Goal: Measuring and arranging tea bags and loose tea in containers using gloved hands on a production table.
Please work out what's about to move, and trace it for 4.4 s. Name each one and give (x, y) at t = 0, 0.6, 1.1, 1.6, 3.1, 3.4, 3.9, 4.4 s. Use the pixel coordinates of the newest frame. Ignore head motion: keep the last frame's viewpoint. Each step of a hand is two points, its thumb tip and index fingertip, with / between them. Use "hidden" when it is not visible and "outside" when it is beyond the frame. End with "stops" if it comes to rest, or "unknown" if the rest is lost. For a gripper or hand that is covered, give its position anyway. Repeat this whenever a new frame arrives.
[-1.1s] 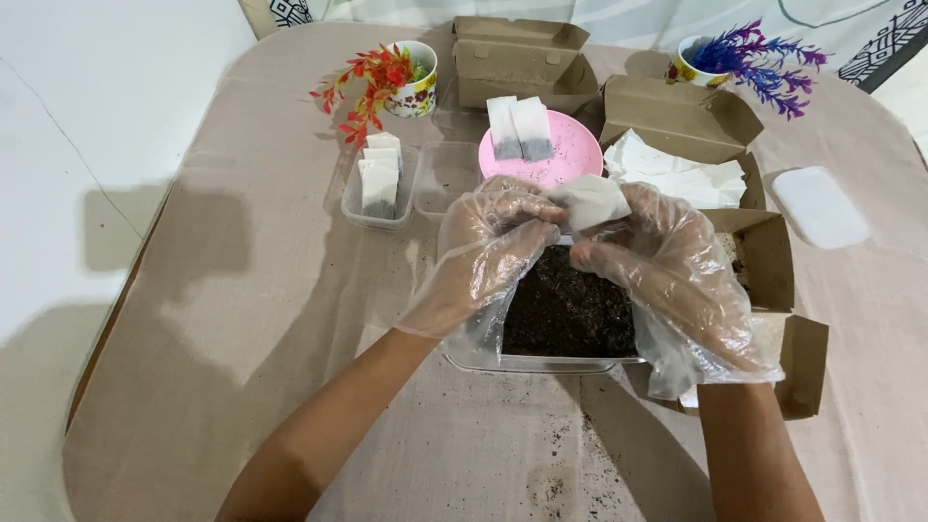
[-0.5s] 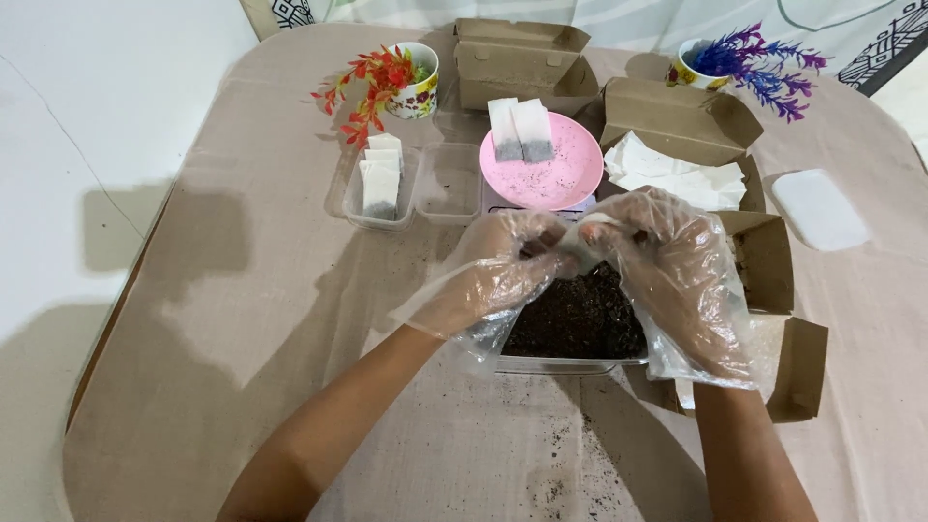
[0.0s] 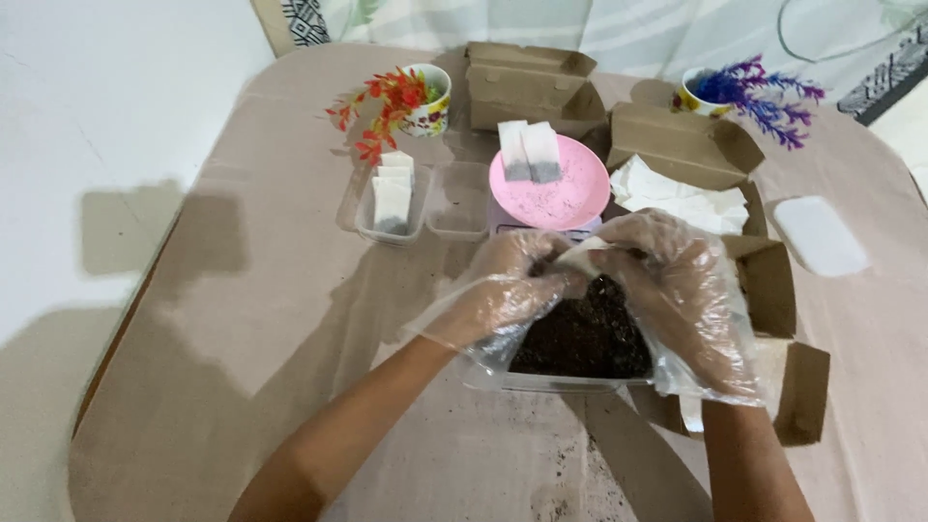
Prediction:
filled white tea bag: (583, 258) (579, 157) (570, 159) stops
left hand: (598, 282)/(591, 263) (555, 243)/(525, 283) (536, 219)/(522, 273) (527, 208)/(527, 259) (522, 191)/(535, 224) (513, 187)/(534, 231) stops
right hand: (592, 237)/(599, 238) (596, 135)/(585, 141) (616, 115)/(598, 107) (577, 232)/(539, 232) (571, 294)/(569, 291) (595, 293)/(600, 305) (596, 295)/(589, 302) (602, 287)/(583, 281)

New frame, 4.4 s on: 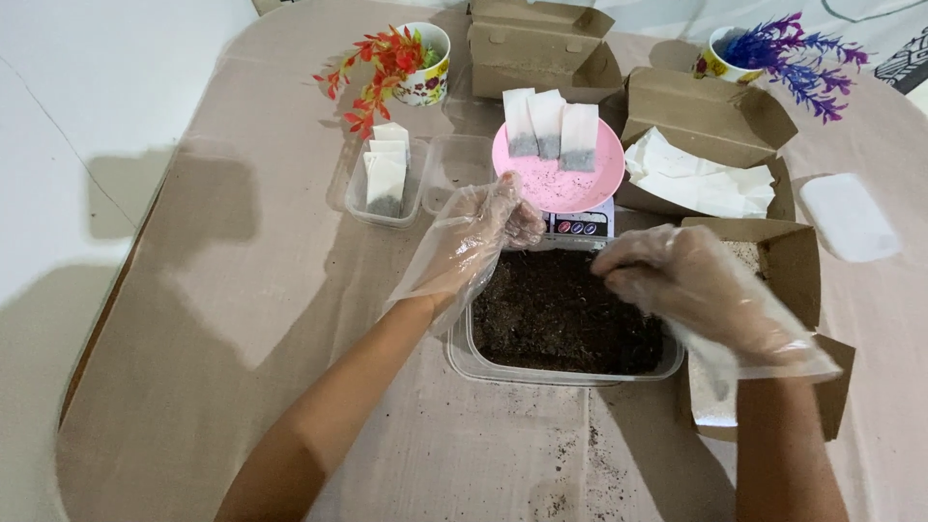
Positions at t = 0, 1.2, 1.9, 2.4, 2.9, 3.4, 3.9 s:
right hand: (611, 284)/(589, 277) (545, 265)/(534, 274) (591, 283)/(595, 286) (606, 287)/(603, 300) (751, 272)/(727, 276) (611, 299)/(604, 301) (653, 278)/(643, 280)

